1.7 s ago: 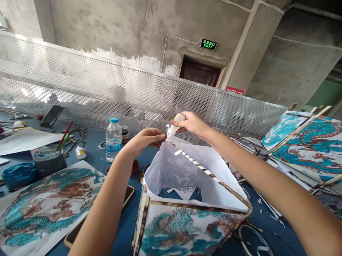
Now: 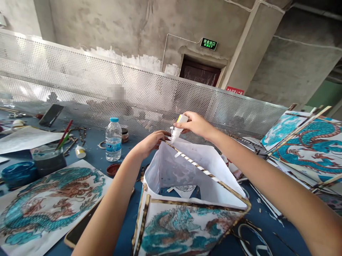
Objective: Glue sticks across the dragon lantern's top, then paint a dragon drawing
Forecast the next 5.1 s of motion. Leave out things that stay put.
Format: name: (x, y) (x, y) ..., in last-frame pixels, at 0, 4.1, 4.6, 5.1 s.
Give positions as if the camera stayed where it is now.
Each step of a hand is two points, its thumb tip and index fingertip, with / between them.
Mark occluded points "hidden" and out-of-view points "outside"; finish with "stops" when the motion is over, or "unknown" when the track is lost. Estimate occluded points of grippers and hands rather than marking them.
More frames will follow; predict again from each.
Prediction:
white glue bottle with yellow label: (179, 126) (249, 200) stops
right hand: (173, 125)/(180, 122) (294, 224)/(283, 216) unknown

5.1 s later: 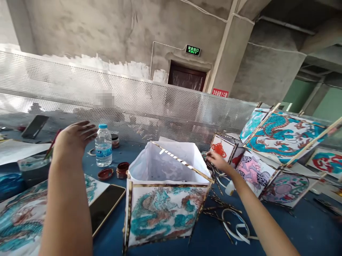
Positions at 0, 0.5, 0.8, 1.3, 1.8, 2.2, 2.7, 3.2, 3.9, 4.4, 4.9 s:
brown mottled bamboo stick: hidden (146, 165) (145, 169) (144, 173) (144, 172) (146, 173) (147, 166) (144, 167) (146, 169) (144, 169) (144, 166)
left hand: (90, 129)/(90, 125) (133, 152)/(141, 147) (125, 180)/(135, 174) (129, 185)/(131, 180) (128, 185)/(131, 180) (128, 185)/(130, 180) (129, 185)/(133, 178) (123, 188)/(131, 178) (127, 188)/(131, 180) (129, 187)/(135, 181) (129, 187)/(137, 181)
right hand: (205, 155)/(204, 157) (150, 163)/(145, 167) (147, 167)/(143, 171) (148, 171)/(144, 174) (148, 168)/(144, 172) (149, 169)/(146, 174) (130, 183)/(140, 186) (134, 186)/(137, 189) (132, 196)/(141, 188) (135, 194)/(140, 187) (136, 192)/(131, 180)

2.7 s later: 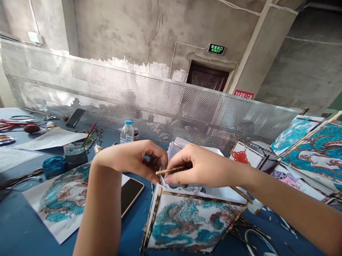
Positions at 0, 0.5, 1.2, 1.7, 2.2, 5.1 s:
brown mottled bamboo stick: (179, 169) (176, 170) (178, 171) (176, 171) (176, 168) (173, 172)
left hand: (159, 185)/(162, 178) (154, 188)/(160, 178) (158, 188)/(159, 180) (160, 187)/(164, 182) (160, 188)/(166, 182) (160, 178)/(158, 184)
right hand: (165, 185)/(170, 188) (167, 189)/(169, 191) (167, 200)/(173, 191) (169, 197)/(172, 190) (169, 195)/(164, 182) (167, 195)/(169, 190)

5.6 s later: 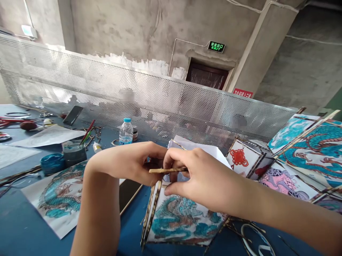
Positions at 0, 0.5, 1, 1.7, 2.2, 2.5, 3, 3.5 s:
brown mottled bamboo stick: (174, 170) (174, 172) (174, 173) (170, 168) (164, 178) (165, 175) (166, 175) (165, 171)
right hand: (167, 191)/(166, 175) (168, 191)/(165, 184) (167, 193)/(166, 183) (176, 166)/(178, 179) (171, 177)/(171, 184) (171, 175)/(168, 181) (171, 177)/(165, 183) (174, 169)/(164, 170)

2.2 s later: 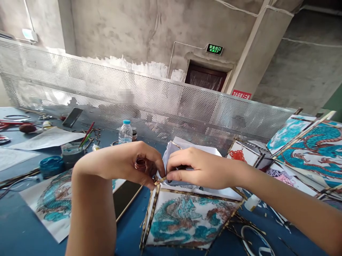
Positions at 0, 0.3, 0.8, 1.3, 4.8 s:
brown mottled bamboo stick: (164, 179) (164, 177) (166, 177) (167, 173) (173, 164)
left hand: (155, 188)/(163, 181) (155, 188)/(160, 181) (154, 187)/(164, 180) (158, 178)/(161, 180) unknown
right hand: (169, 178)/(170, 186) (169, 176)/(167, 183) (169, 178)/(163, 184) (172, 171)/(163, 172) (252, 198)/(255, 196)

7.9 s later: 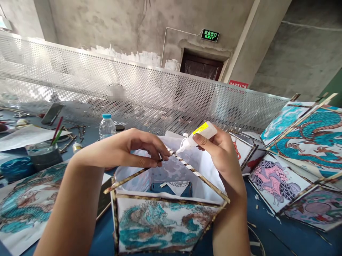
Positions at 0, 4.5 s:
white glue bottle with yellow label: (199, 135) (83, 147)
left hand: (157, 165)/(171, 159) (135, 169)/(143, 169)
right hand: (194, 135)/(199, 139) (30, 154)/(99, 150)

